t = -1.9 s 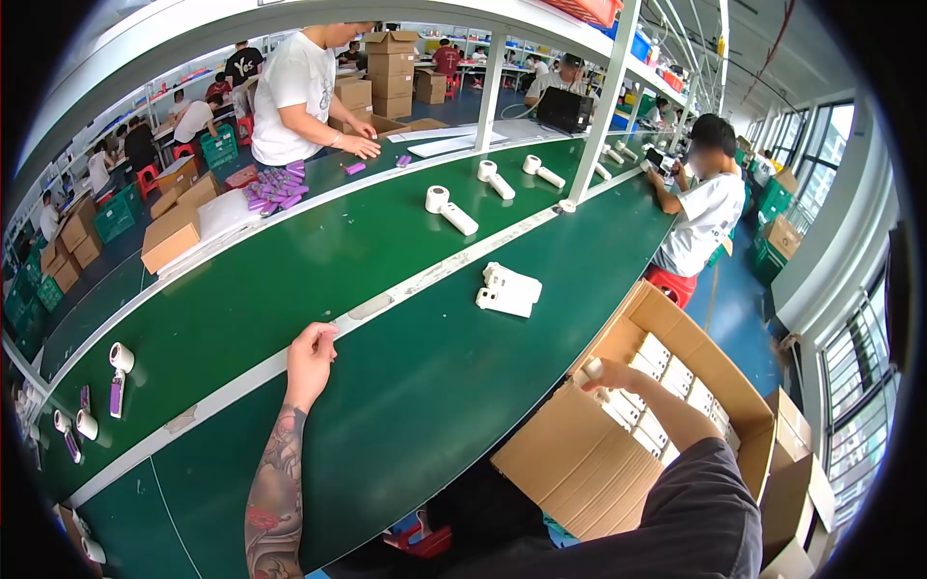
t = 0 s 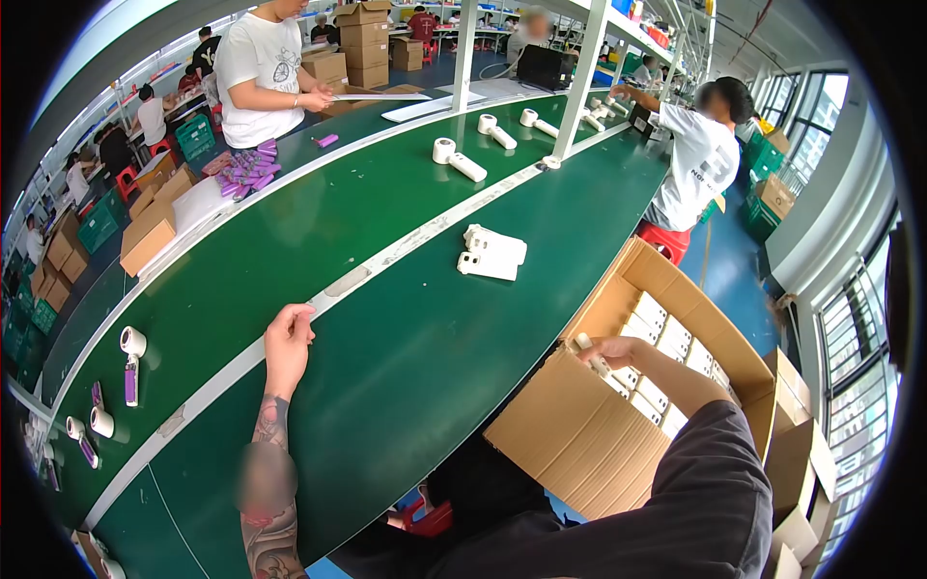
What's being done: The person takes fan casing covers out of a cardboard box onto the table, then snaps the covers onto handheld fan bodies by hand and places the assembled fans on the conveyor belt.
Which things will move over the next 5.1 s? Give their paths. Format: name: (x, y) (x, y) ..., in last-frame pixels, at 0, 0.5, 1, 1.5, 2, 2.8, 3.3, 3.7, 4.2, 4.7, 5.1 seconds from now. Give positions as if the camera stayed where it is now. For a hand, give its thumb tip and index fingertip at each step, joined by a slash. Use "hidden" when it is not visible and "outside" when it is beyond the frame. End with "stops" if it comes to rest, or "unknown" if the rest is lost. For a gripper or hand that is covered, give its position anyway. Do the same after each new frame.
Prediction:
bunch of white casing covers: (594, 358) (591, 357) (625, 304) (440, 303) (427, 321) stops
white handheld fan body: (132, 362) (132, 362) (132, 362) (132, 362) (132, 362) (132, 362) (174, 330) (178, 349) (180, 357) (185, 360) (194, 362)
white casing cover: hidden hidden hidden hidden hidden (255, 367) (262, 324) (255, 322) (230, 347) (236, 352) (239, 361)
left hand: (304, 318)/(313, 314) (305, 317)/(314, 314) (304, 317)/(315, 314) (304, 320)/(312, 317) (303, 324)/(312, 321) (208, 341)/(182, 333) (206, 326)/(208, 331) (226, 315)/(240, 310) (244, 318)/(256, 305) (270, 325)/(264, 302) (274, 333)/(266, 309)
right hand: (577, 360)/(571, 353) (583, 360)/(575, 358) (645, 296)/(623, 295) (444, 281)/(437, 292) (447, 277)/(463, 258) (278, 316)/(276, 330) (290, 313)/(284, 315) (307, 292)/(284, 300) (287, 342)/(269, 312) (284, 349)/(269, 316) (281, 349)/(275, 311)

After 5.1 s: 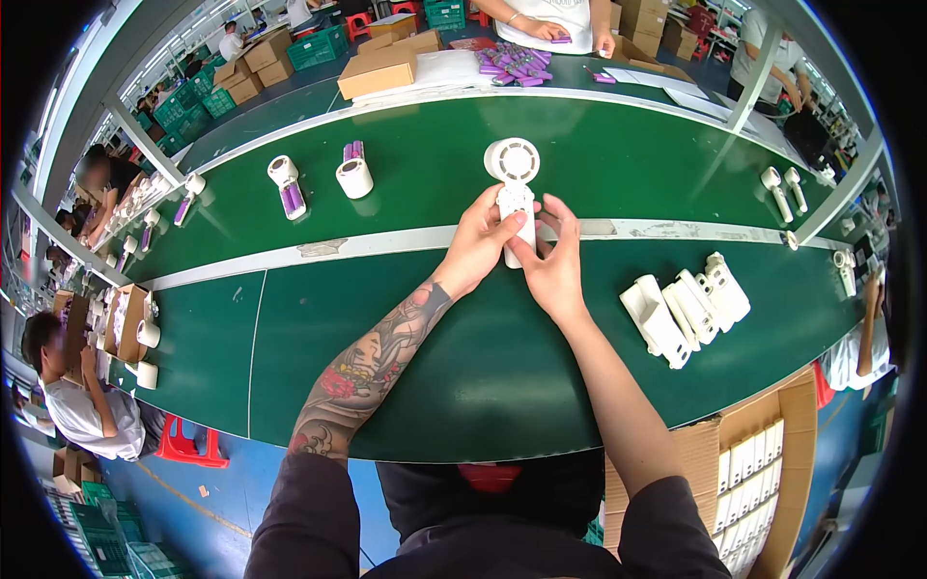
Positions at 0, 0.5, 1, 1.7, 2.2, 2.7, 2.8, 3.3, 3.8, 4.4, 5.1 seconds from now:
white handheld fan body: (516, 194) (560, 191) (569, 195) (540, 197) (585, 202) (625, 161) stops
white handheld fan body: (353, 172) (353, 172) (353, 172) (353, 172) (439, 153) (472, 156) (480, 154) (512, 205) (512, 206) (484, 202) (476, 197)
white casing cover: (519, 226) (546, 219) (555, 223) (553, 221) (576, 217) (629, 178) stops
white casing cover: hidden hidden hidden hidden hidden hidden hidden (671, 274) (564, 196) (541, 215) (493, 222)
left hand: (522, 219)/(522, 191) (545, 236)/(545, 197) (556, 246)/(553, 200) (488, 208)/(482, 178) (445, 169)/(416, 161) (445, 159)/(442, 154) (433, 148)/(441, 146) (479, 176)/(495, 177) (495, 196)/(494, 176) (475, 193)/(485, 173) (487, 213)/(484, 167)
right hand: (518, 239)/(536, 199) (535, 248)/(541, 205) (554, 222)/(536, 213) (539, 229)/(557, 214) (573, 220)/(551, 213) (661, 298)/(661, 263) (672, 315)/(678, 278) (675, 284)/(675, 276) (591, 206)/(578, 185) (564, 209)/(545, 193) (497, 252)/(500, 218)

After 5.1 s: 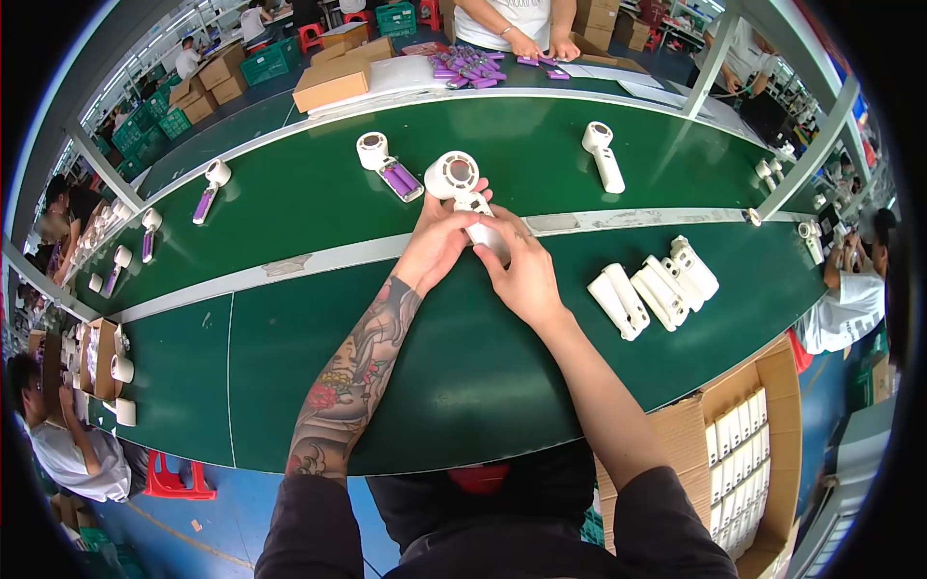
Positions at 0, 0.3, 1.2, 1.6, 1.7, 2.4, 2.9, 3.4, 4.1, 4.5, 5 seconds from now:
white handheld fan body: (466, 200) (474, 205) (531, 205) (577, 160) stops
white handheld fan body: (388, 165) (388, 165) (388, 165) (465, 152) (480, 157) (410, 221) (410, 224) (396, 214) (418, 211) (420, 212) (427, 214)
white casing cover: (479, 224) (486, 233) (538, 223) (586, 177) stops
white casing cover: hidden hidden hidden hidden hidden hidden (604, 245) (479, 216) (443, 230) (442, 232) (446, 238)
left hand: (470, 217)/(464, 171) (478, 222)/(474, 172) (442, 187)/(431, 174) (450, 186)/(450, 162) (450, 190)/(452, 164) (417, 211)/(417, 201) (411, 206)/(428, 209) (390, 202)/(415, 201) (425, 223)/(435, 203) (429, 230)/(431, 205) (430, 237)/(427, 209)
right hand: (482, 254)/(484, 220) (486, 250)/(495, 217) (512, 229)/(498, 226) (521, 233)/(515, 219) (528, 236)/(516, 224) (595, 261)/(595, 243) (599, 240)/(595, 215) (478, 232)/(468, 214) (432, 258)/(439, 218) stops

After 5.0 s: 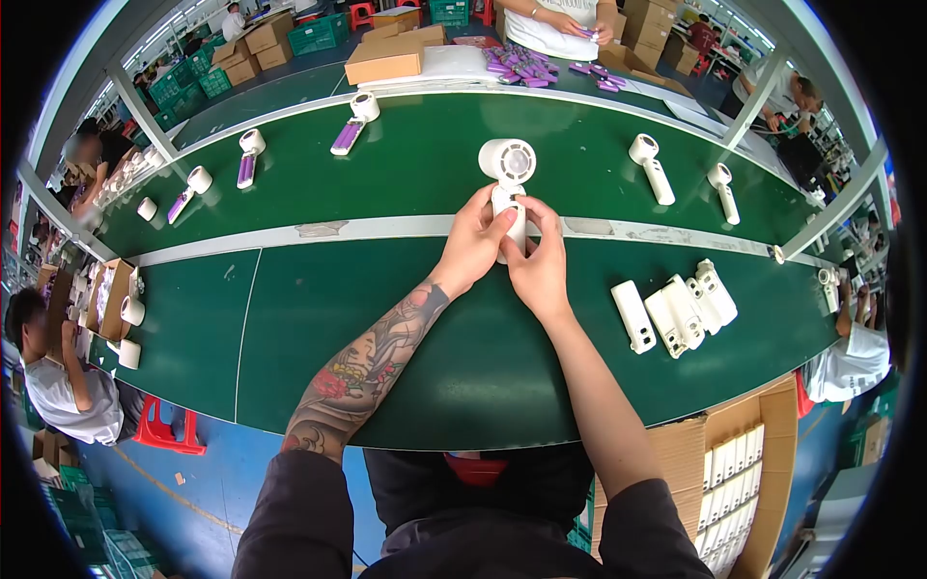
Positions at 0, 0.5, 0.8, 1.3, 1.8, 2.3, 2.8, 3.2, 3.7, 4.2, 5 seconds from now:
white handheld fan body: (508, 194) (513, 193) (495, 191) (531, 208) (524, 204) (608, 158) stops
white handheld fan body: (355, 123) (355, 123) (355, 123) (355, 123) (355, 123) (355, 123) (355, 123) (355, 123) (446, 119) (418, 164) (386, 165)
white casing cover: (510, 223) (517, 217) (505, 214) (522, 232) (533, 233) (603, 172) stops
white casing cover: (633, 317) (633, 317) (633, 317) (633, 317) (633, 317) (633, 317) (493, 251) (434, 220) (461, 199) (478, 192) (434, 199)
left hand: (515, 215)/(511, 189) (519, 236)/(515, 195) (515, 236)/(510, 194) (525, 252)/(521, 203) (510, 239)/(509, 202) (484, 228)/(492, 219) (422, 211)/(417, 186) (369, 151)/(346, 138) (418, 138)/(414, 138) (413, 166)/(436, 169) (431, 192)/(439, 170)
right hand: (506, 238)/(526, 194) (509, 248)/(517, 208) (507, 246)/(513, 213) (524, 219)/(505, 216) (530, 213)/(510, 213) (603, 206)/(606, 200) (494, 244)/(496, 224) (450, 230)/(454, 207) (471, 215)/(459, 197) (492, 199)/(475, 185) (431, 233)/(442, 190)

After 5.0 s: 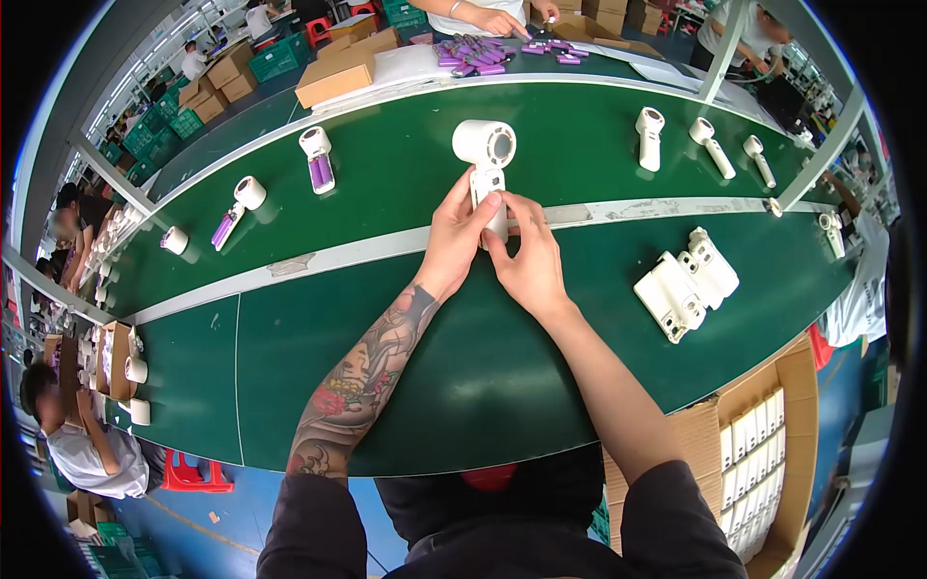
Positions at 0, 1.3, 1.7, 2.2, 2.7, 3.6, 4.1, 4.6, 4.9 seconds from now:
white handheld fan body: (487, 174) (545, 175) (596, 135) stops
white handheld fan body: (317, 159) (317, 159) (386, 145) (484, 216) (451, 217) (416, 196) (437, 207) (434, 204) (456, 208)
white casing cover: (490, 203) (544, 194) (600, 152) stops
white casing cover: hidden hidden hidden hidden (650, 292) (452, 220) (459, 232) (453, 225) (472, 234)
left hand: (490, 196)/(488, 173) (401, 179)/(379, 170) (394, 164)/(370, 156) (439, 193)/(465, 200) (445, 199)/(468, 205) (428, 199)/(450, 189) (461, 221)/(462, 196) (465, 236)/(458, 202) (473, 252)/(462, 203)
right hand: (491, 238)/(498, 193) (529, 221)/(531, 207) (534, 226)/(520, 215) (564, 256)/(553, 247) (634, 302)/(632, 274) (461, 246)/(457, 209) (459, 251)/(467, 199) (455, 255)/(460, 211) (482, 225)/(459, 219)

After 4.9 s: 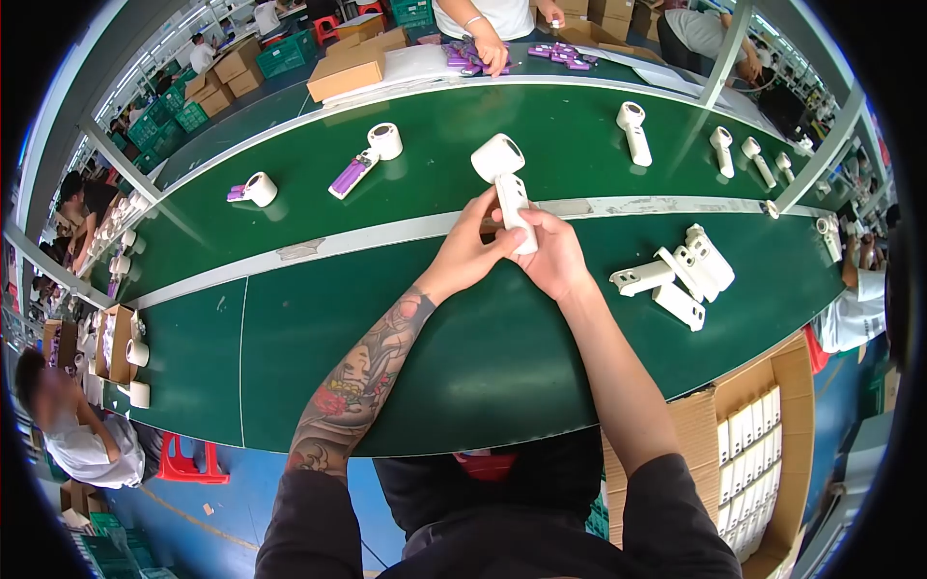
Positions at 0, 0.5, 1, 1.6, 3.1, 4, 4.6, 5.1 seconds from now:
white handheld fan body: (507, 188) (499, 190) (547, 157) (558, 136) stops
white handheld fan body: (368, 158) (368, 158) (394, 151) (427, 190) (382, 189) (385, 203) (373, 214) (366, 223)
white casing cover: (516, 214) (506, 216) (546, 175) (560, 150) stops
white casing cover: (642, 278) (642, 278) (642, 278) (620, 269) (415, 213) (415, 220) (417, 230) (404, 241)
left hand: (516, 232)/(503, 187) (523, 246)/(508, 190) (375, 178)/(359, 163) (423, 188)/(441, 187) (421, 205)/(436, 190) (431, 231)/(427, 198) (398, 217)/(408, 204) (427, 252)/(424, 206)
right hand: (525, 206)/(502, 201) (511, 205)/(489, 214) (538, 201)/(524, 185) (633, 283)/(616, 252) (434, 232)/(434, 195) (430, 250)/(434, 203) (438, 232)/(425, 218) (424, 220)/(409, 229)

